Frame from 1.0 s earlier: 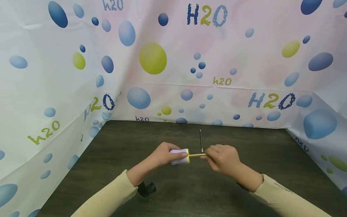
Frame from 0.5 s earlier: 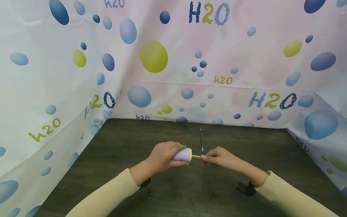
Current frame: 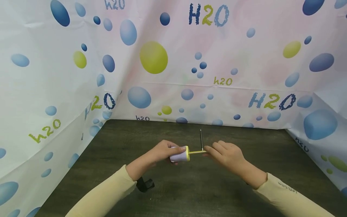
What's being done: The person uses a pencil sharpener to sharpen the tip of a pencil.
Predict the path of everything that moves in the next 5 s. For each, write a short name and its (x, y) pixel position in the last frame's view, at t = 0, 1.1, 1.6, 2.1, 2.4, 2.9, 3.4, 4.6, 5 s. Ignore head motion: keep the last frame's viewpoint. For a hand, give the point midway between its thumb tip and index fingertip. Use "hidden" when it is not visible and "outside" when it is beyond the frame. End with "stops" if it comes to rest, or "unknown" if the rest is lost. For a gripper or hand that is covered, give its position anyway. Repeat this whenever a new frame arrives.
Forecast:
lilac pencil sharpener with yellow lid: (180, 155) (184, 154) (182, 159) (186, 158) (183, 153) (181, 161) (184, 155) (183, 164) (186, 155)
yellow pencil: (202, 152) (201, 157) (205, 157) (203, 161) (202, 154) (204, 159) stops
left hand: (184, 152) (188, 158) (186, 158) (190, 160) (188, 156) (185, 159) (189, 160) (187, 162) (190, 159)
right hand: (204, 151) (202, 161) (208, 155) (210, 167) (204, 159) (207, 158) (206, 164) (209, 159) (208, 162)

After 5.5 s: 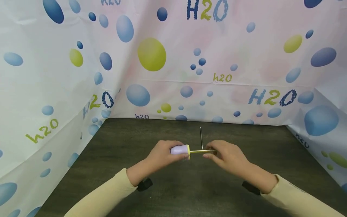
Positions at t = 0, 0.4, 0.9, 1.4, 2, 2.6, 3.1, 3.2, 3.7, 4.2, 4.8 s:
lilac pencil sharpener with yellow lid: (181, 150) (182, 161) (186, 154) (183, 149) (183, 156) (188, 158) (182, 156) (183, 157) (186, 157) (183, 150) (185, 152)
yellow pencil: (203, 151) (206, 157) (203, 155) (205, 150) (205, 150) (202, 159) (204, 152) (205, 154) (203, 160) (204, 152) (206, 155)
left hand: (186, 153) (187, 159) (191, 158) (189, 152) (188, 153) (190, 158) (186, 154) (187, 155) (190, 159) (188, 153) (191, 155)
right hand: (203, 155) (210, 154) (208, 163) (206, 154) (206, 150) (206, 165) (208, 150) (208, 152) (208, 165) (204, 154) (207, 158)

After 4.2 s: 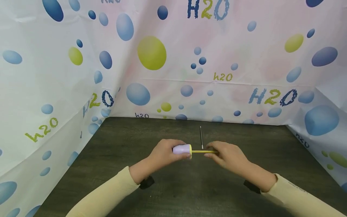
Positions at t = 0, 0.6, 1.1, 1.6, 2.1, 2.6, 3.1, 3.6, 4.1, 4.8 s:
lilac pencil sharpener with yellow lid: (183, 149) (185, 152) (187, 158) (182, 156) (183, 155) (187, 159) (181, 150) (182, 162) (185, 158) (183, 156)
yellow pencil: (204, 151) (206, 154) (203, 162) (204, 153) (206, 156) (202, 161) (202, 152) (204, 158) (203, 162) (202, 160)
left hand: (188, 153) (190, 154) (190, 160) (186, 154) (189, 156) (190, 161) (186, 153) (187, 159) (189, 160) (186, 159)
right hand: (204, 154) (207, 157) (207, 167) (205, 153) (208, 159) (208, 166) (202, 156) (207, 158) (208, 167) (207, 166)

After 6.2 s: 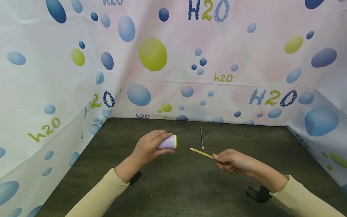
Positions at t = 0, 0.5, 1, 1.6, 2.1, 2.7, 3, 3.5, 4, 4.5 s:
lilac pencil sharpener with yellow lid: (168, 142) (175, 148) (175, 149) (170, 148) (172, 151) (173, 152) stops
yellow pencil: (209, 156) (207, 156) (208, 157) (209, 154) (210, 150) (207, 149) (205, 147) (201, 143) (197, 137) (194, 134)
left hand: (173, 144) (180, 151) (179, 151) (175, 150) (176, 153) stops
right hand: (217, 163) (215, 163) (215, 164) (215, 162) (212, 157) (206, 154) (203, 153) (200, 148) (195, 142) (192, 139)

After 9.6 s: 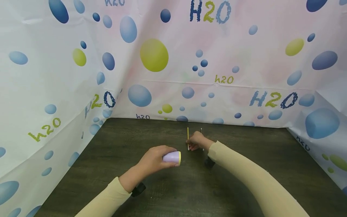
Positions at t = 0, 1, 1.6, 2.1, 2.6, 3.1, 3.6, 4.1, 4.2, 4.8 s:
lilac pencil sharpener with yellow lid: (172, 157) (170, 155) (169, 155) (169, 155) (168, 152) (165, 137) (165, 117) (165, 109) (166, 109) (168, 115)
left hand: (176, 159) (174, 157) (173, 157) (173, 156) (172, 153) (169, 137) (168, 116) (166, 107) (167, 107) (167, 112)
right hand: (186, 143) (189, 141) (189, 150) (189, 153) stops

